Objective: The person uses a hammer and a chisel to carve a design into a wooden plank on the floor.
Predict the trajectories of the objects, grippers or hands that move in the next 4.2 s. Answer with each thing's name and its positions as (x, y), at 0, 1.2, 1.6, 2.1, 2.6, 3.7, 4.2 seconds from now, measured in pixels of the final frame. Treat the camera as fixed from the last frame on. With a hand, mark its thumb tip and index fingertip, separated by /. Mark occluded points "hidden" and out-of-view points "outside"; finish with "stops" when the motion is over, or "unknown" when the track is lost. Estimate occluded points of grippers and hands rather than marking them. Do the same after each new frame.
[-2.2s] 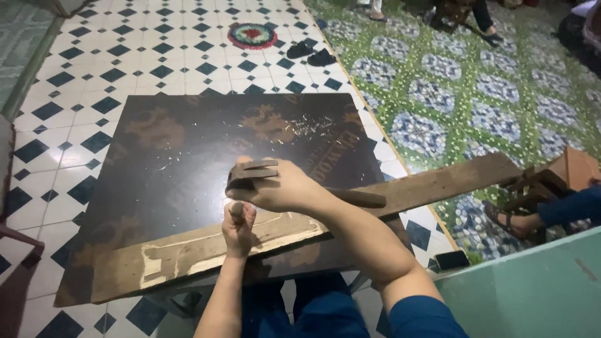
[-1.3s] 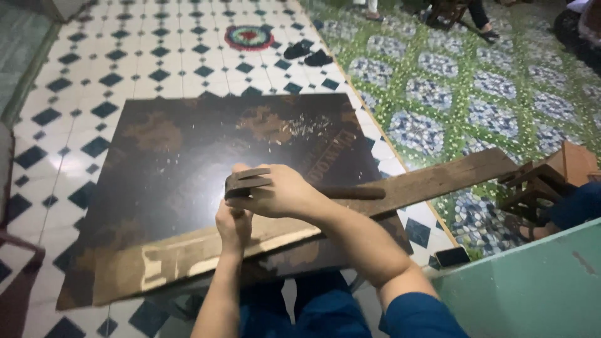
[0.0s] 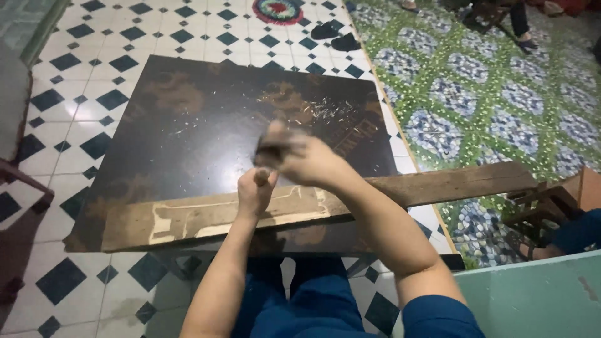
claw hammer: (280, 147) (337, 147) (330, 155) (327, 156) (326, 147) (321, 156) (321, 162)
wooden-handled chisel: (261, 178) (278, 159) (277, 168) (279, 169) stops
left hand: (274, 167)/(267, 185) (292, 167)/(275, 167) (288, 177)/(273, 176) (289, 178)/(276, 176) (284, 180)/(274, 178) stops
right hand: (262, 164)/(267, 160) (317, 159)/(318, 134) (307, 165)/(308, 149) (303, 166)/(307, 151) (298, 160)/(303, 141) (298, 168)/(300, 151) (297, 172)/(301, 156)

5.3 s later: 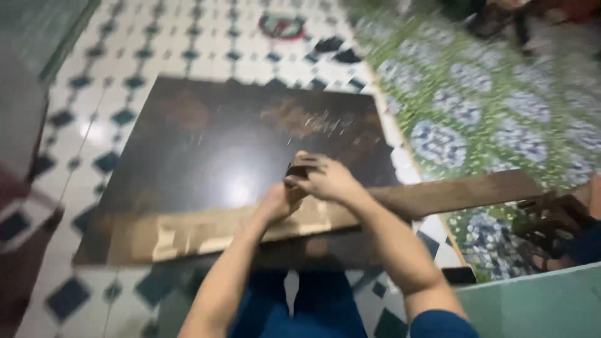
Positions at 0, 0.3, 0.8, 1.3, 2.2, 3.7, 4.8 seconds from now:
claw hammer: (306, 169) (324, 157) (327, 157) (322, 164) (319, 159) (319, 188) (308, 191)
wooden-handled chisel: (291, 191) (289, 187) (283, 187) (283, 182) (283, 186) (234, 187) (237, 189)
left hand: (302, 203)/(297, 195) (298, 194)/(295, 189) (294, 192)/(286, 196) (297, 187)/(289, 189) (299, 190)/(285, 195) (244, 178)/(238, 172) (249, 183)/(242, 178)
right hand: (283, 177)/(292, 170) (299, 161)/(310, 152) (307, 160)/(309, 164) (298, 171)/(309, 169) (299, 168)/(308, 166) (301, 200)/(299, 182) (290, 204)/(290, 184)

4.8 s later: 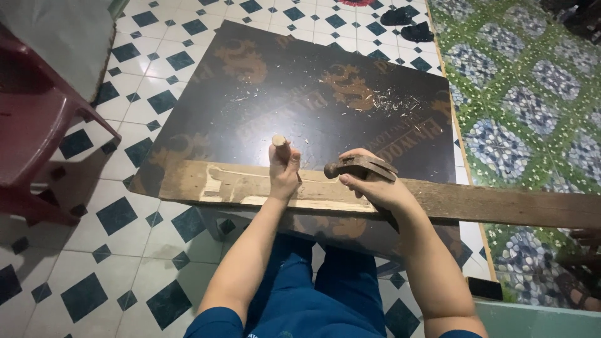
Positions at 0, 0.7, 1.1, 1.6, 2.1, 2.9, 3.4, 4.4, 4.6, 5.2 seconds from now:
claw hammer: (359, 169) (321, 137) (326, 127) (314, 121) (335, 126) (335, 132) stops
wooden-handled chisel: (284, 154) (299, 158) (308, 156) (293, 155) (301, 149) (296, 157) (304, 153) stops
left hand: (296, 150)/(290, 144) (313, 153)/(304, 148) (325, 155)/(316, 150) (308, 146)/(302, 137) (311, 150)/(308, 145) (308, 155)/(303, 153) (318, 146)/(316, 144) (317, 144)/(313, 147) (318, 144)/(312, 147) (317, 155)/(313, 153)
right hand: (339, 179)/(340, 159) (306, 139)/(313, 145) (303, 138)/(316, 137) (300, 126)/(311, 128) (324, 144)/(332, 139) (315, 141)/(327, 140) (312, 140)/(325, 139) (319, 146)/(320, 143) (309, 144)/(326, 147) (313, 144)/(317, 139)

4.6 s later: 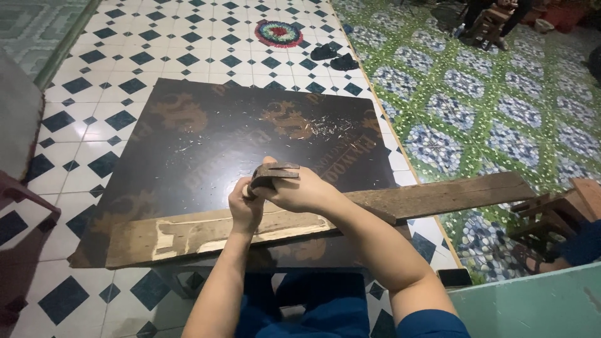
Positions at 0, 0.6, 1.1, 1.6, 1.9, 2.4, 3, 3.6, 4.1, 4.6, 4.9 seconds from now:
claw hammer: (272, 176) (268, 174) (275, 177) (281, 159) (294, 154) (298, 164) (283, 164) (204, 181) (219, 165) (326, 198) (348, 213)
wooden-handled chisel: (251, 194) (255, 197) (264, 194) (260, 198) (244, 194) (221, 204) (226, 205) (241, 208) (238, 200) (162, 215) (221, 206)
left hand: (264, 184)/(260, 188) (268, 194)/(263, 193) (282, 196)/(272, 188) (275, 208)/(267, 204) (264, 195)/(254, 195) (231, 196)/(232, 201) (240, 200)/(238, 201) (252, 204)/(247, 199) (257, 201)/(253, 202) (151, 204)/(167, 209) (239, 201)/(236, 203)
right hand: (249, 190)/(268, 188) (251, 190)/(255, 184) (258, 197)/(263, 187) (250, 174)/(262, 171) (268, 173)/(274, 156) (273, 176)/(283, 167) (257, 180)/(260, 161) (193, 194)/(210, 189) (203, 183)/(209, 181) (305, 212)/(318, 216) (333, 214)/(341, 237)

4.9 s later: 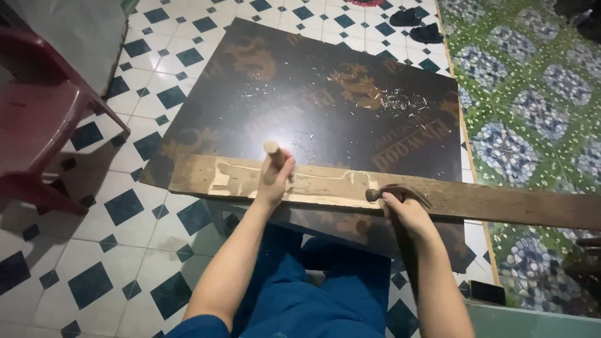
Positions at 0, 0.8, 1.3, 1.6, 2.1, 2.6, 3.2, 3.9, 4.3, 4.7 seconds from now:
claw hammer: (399, 196) (391, 220) (383, 217) (386, 223) (385, 227) (380, 227) (375, 229) (362, 196) (344, 194) (346, 195)
wooden-handled chisel: (277, 159) (246, 155) (284, 171) (280, 178) (276, 180) (283, 183) (283, 185) (291, 183) (297, 181) (302, 179)
left hand: (295, 157)/(292, 159) (247, 139)/(250, 151) (295, 164)/(289, 164) (289, 177)/(288, 170) (285, 177)/(283, 172) (290, 181)/(290, 174) (292, 182)/(291, 179) (301, 177)/(299, 180) (307, 169)/(305, 171) (316, 171)/(314, 172)
right hand: (383, 193)/(385, 218) (374, 219)/(379, 247) (365, 219)/(372, 205) (370, 231)/(369, 215) (368, 233)/(367, 220) (362, 234)/(361, 221) (358, 234)/(357, 223) (340, 202)/(339, 186) (330, 201)/(324, 171) (336, 205)/(347, 190)

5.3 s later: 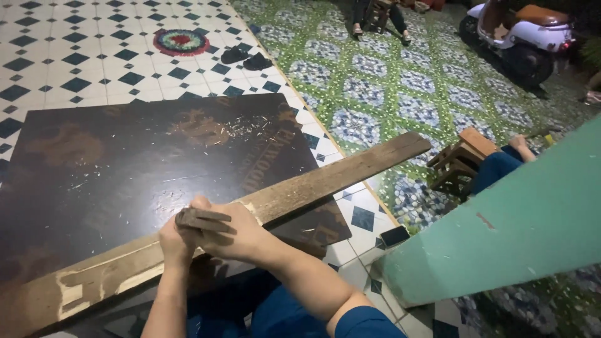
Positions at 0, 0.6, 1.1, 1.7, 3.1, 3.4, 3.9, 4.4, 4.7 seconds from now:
claw hammer: (202, 221) (221, 223) (224, 222) (204, 200) (250, 231) (200, 217) (191, 219) (193, 225) (197, 225)
wooden-handled chisel: (180, 225) (188, 225) (194, 228) (192, 220) (158, 253) (179, 235) (182, 237) stops
left hand: (192, 222)/(195, 223) (199, 225)/(199, 220) (201, 218)/(201, 224) (209, 214)/(196, 226) (171, 237)/(168, 238) (199, 227)/(190, 226) (194, 229)/(193, 228) (197, 230)/(190, 220) (197, 234)/(189, 221)
right hand: (179, 229)/(197, 220) (195, 231)/(218, 217) (210, 227)/(217, 214) (176, 214)/(183, 196) (224, 246)/(228, 230) (171, 239)/(168, 206) (168, 232)/(169, 214) (176, 240)/(178, 223) (176, 238)/(178, 224)

